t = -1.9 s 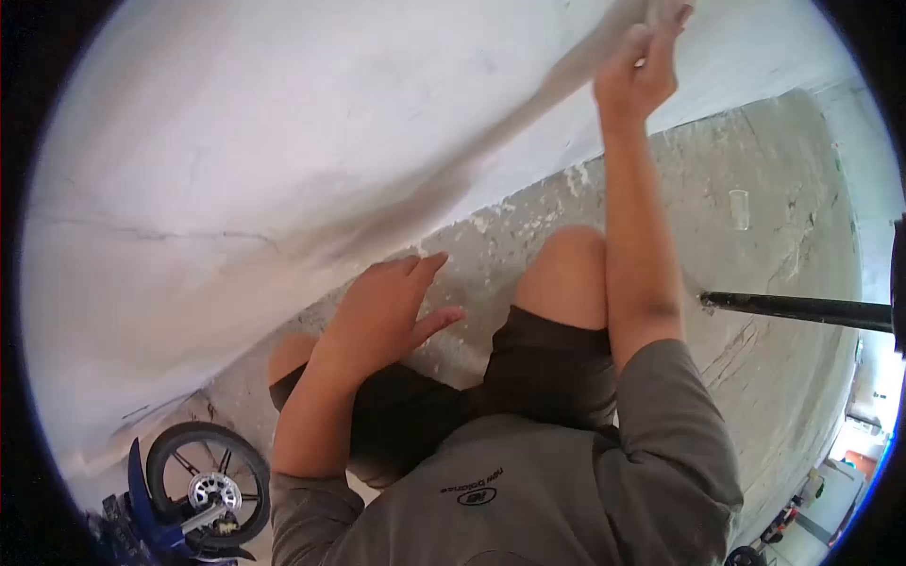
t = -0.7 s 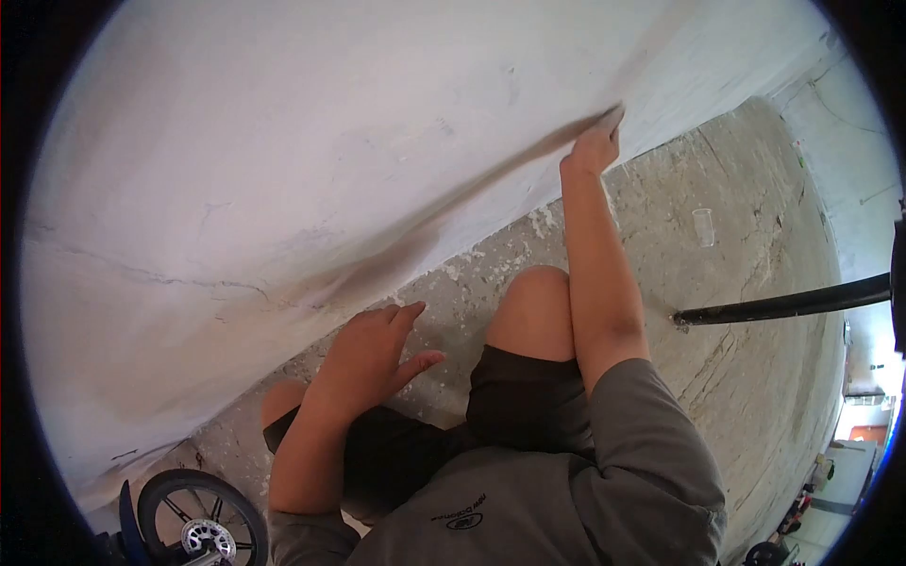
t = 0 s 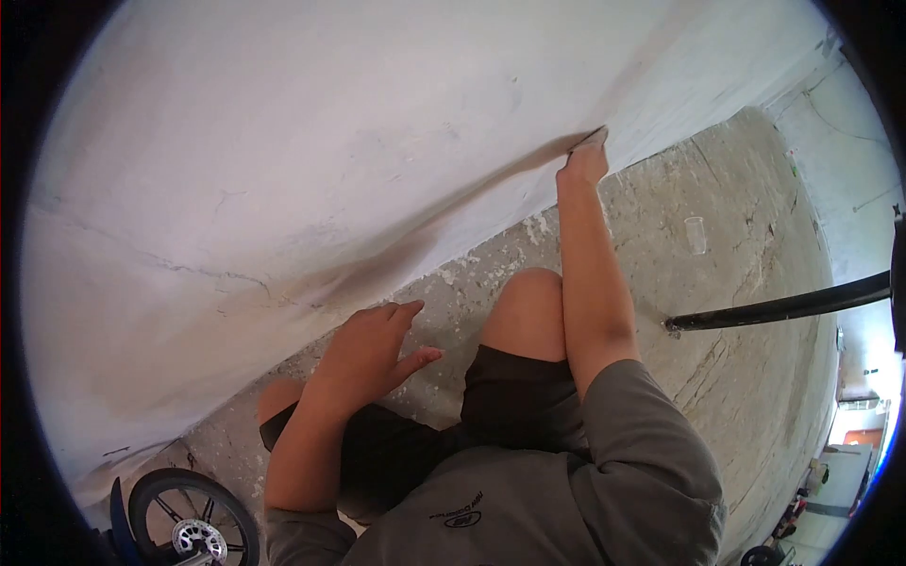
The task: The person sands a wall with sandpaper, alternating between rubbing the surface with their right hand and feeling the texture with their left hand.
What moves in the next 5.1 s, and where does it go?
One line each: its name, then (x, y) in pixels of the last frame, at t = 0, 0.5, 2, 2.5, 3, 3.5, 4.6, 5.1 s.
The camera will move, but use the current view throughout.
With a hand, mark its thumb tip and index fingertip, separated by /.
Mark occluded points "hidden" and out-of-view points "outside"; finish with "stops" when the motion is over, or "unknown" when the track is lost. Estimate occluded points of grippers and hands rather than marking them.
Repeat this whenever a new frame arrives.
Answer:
round pale sandpaper pad: (597, 136) (604, 88) (635, 76) (608, 99) (621, 81) (602, 81) (541, 71) (615, 79)
left hand: (433, 354)/(414, 302) (437, 358)/(415, 308) (438, 353)/(419, 301) (439, 361)/(422, 306) (437, 355)/(418, 300) (446, 364)/(428, 308) (448, 373)/(433, 315) (435, 367)/(415, 309)
right hand: (608, 125)/(591, 123) (604, 93)/(607, 82) (635, 73)/(624, 64) (601, 101)/(603, 94) (613, 87)/(618, 78) (591, 94)/(592, 83) (501, 106)/(522, 69) (599, 88)/(614, 73)

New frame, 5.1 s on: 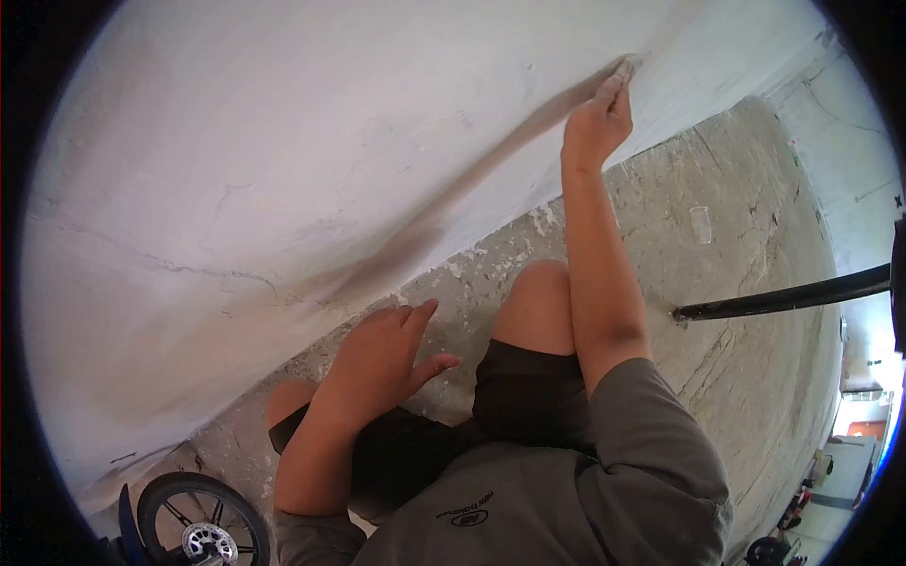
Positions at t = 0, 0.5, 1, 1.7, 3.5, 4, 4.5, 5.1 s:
round pale sandpaper pad: (626, 68) (623, 66) (616, 61) (489, 40) (487, 61) (541, 54) (482, 75) (483, 46)
left hand: (451, 362)/(428, 304) (452, 365)/(430, 307) (456, 362)/(437, 306) (461, 339)/(430, 313) (472, 348)/(444, 328) (472, 350)/(446, 329) (478, 354)/(453, 329) (461, 359)/(438, 331)
right hand: (610, 77)/(624, 62) (606, 74)/(623, 58) (580, 77)/(600, 54) (476, 82)/(473, 36) (529, 84)/(510, 51) (528, 58)/(536, 43) (468, 101)/(472, 66) (459, 95)/(483, 46)

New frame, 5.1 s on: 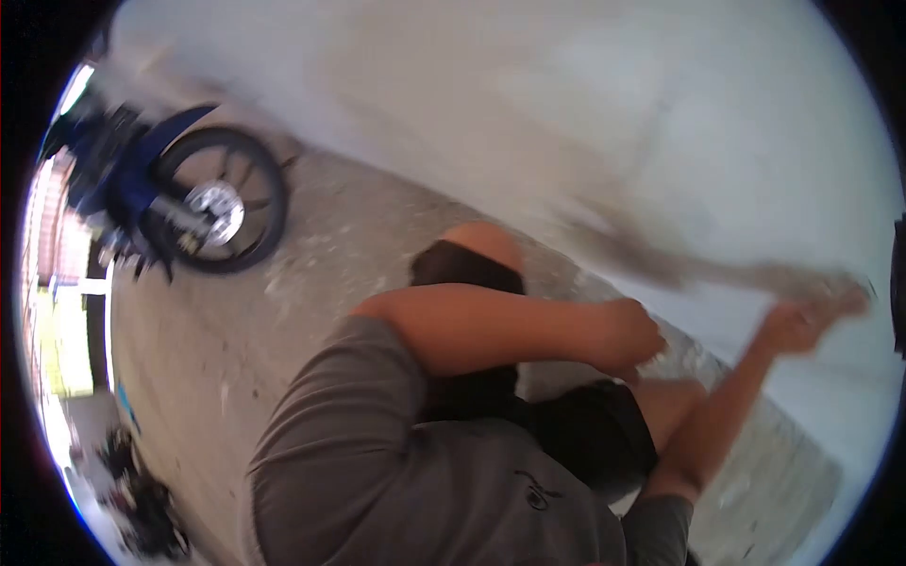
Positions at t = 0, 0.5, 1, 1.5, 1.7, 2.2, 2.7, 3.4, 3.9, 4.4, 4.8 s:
round pale sandpaper pad: (854, 294) (817, 259) (859, 314) (812, 265) (860, 336) (853, 338) (858, 377) (851, 364) (837, 356) (833, 355) (832, 351)
left hand: (627, 386)/(634, 352) (626, 386)/(646, 349) (640, 386)/(659, 346) (635, 383)/(656, 346) (641, 387)/(663, 346) (640, 389)/(658, 349) (634, 395)/(664, 363) (506, 401)/(517, 392) (525, 418)/(526, 408) (523, 402)/(534, 395) (542, 383)/(550, 373)
right hand: (822, 291)/(854, 294) (780, 266)/(801, 242) (830, 302)/(856, 294) (787, 277)/(809, 254) (838, 319)/(858, 316) (832, 322)/(856, 328) (854, 364)/(856, 359) (842, 360)/(850, 357) (828, 355)/(840, 347) (826, 354)/(837, 345) (823, 347)/(834, 340)

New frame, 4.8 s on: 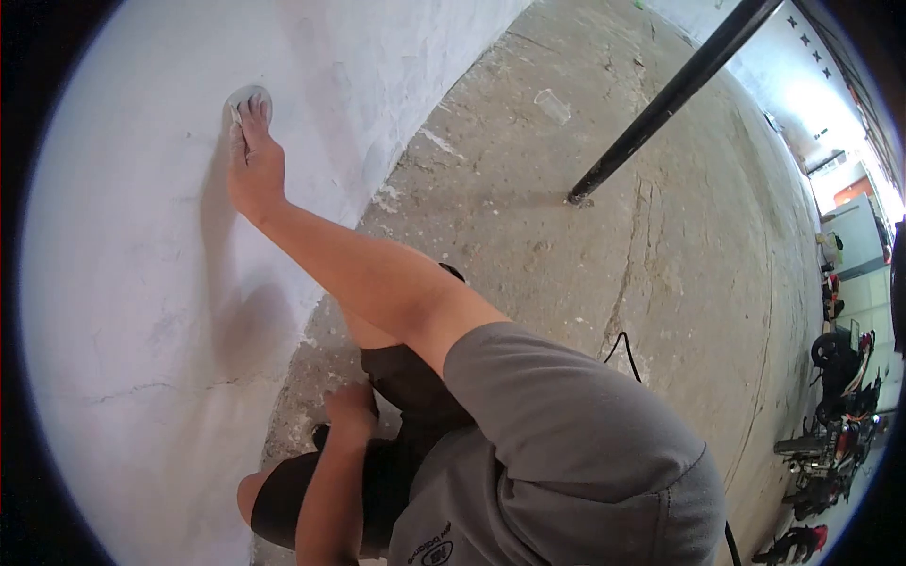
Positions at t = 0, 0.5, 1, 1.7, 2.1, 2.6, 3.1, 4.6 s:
round pale sandpaper pad: (249, 108) (258, 78) (279, 57) (273, 60) (267, 62) (262, 63) (263, 64) (301, 37)
left hand: (369, 406)/(363, 396) (319, 368)/(307, 331) (313, 367)/(307, 361) (312, 375)/(311, 361) (309, 373)/(307, 360) (307, 374)/(302, 362) (309, 374)/(304, 366) (311, 366)/(303, 359)
right hand: (238, 130)/(243, 106) (247, 105)/(256, 75) (269, 86)/(277, 58) (261, 90)/(267, 62) (255, 93)/(261, 65) (251, 95)/(259, 64) (251, 97)/(258, 65) (289, 55)/(303, 40)

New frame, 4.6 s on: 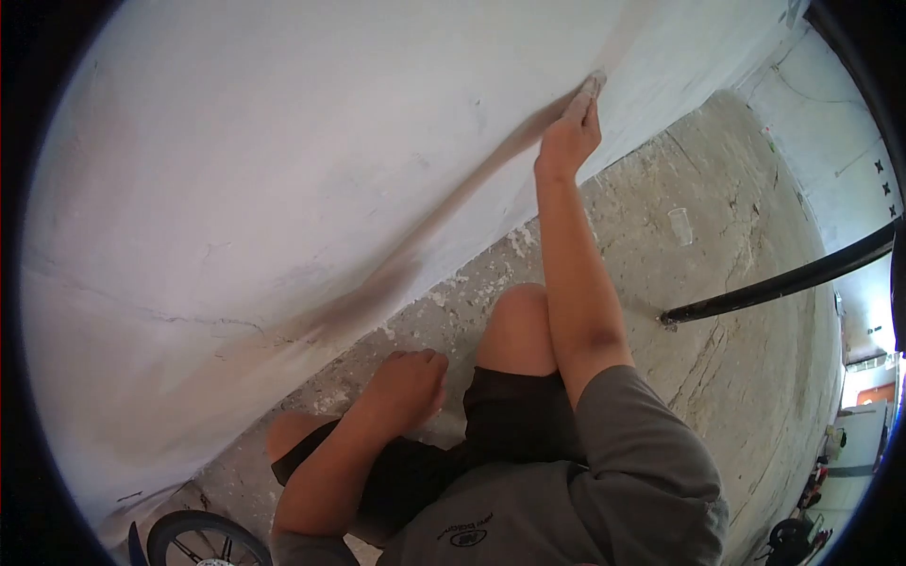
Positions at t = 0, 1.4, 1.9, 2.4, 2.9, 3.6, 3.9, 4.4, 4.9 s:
round pale sandpaper pad: (595, 83) (588, 97) (588, 94) (588, 92) (567, 98) (509, 74) (479, 100) (509, 85) (463, 111)

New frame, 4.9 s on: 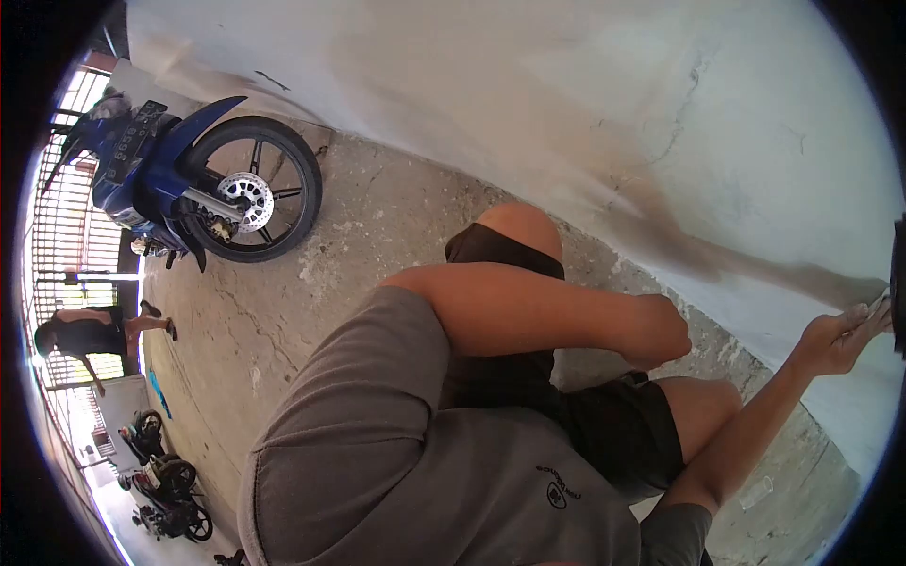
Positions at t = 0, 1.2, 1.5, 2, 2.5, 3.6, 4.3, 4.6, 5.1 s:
round pale sandpaper pad: (879, 311) (876, 369) (829, 359) (858, 373) (862, 369) (850, 372) (860, 371) (846, 373) (839, 372)
left hand: (650, 352)/(656, 346) (640, 412)/(662, 386) (639, 405)/(663, 376) (643, 410)/(683, 384) (646, 406)/(683, 384) (648, 409)/(687, 383) (648, 413)/(682, 385) stops
right hand: (866, 303)/(886, 295) (871, 365)/(879, 365) (817, 357)/(830, 355) (861, 377)/(860, 351) (859, 369)/(859, 348) (852, 366)/(854, 354) (860, 368)/(859, 354) (850, 373)/(850, 360) (845, 375)/(843, 361)

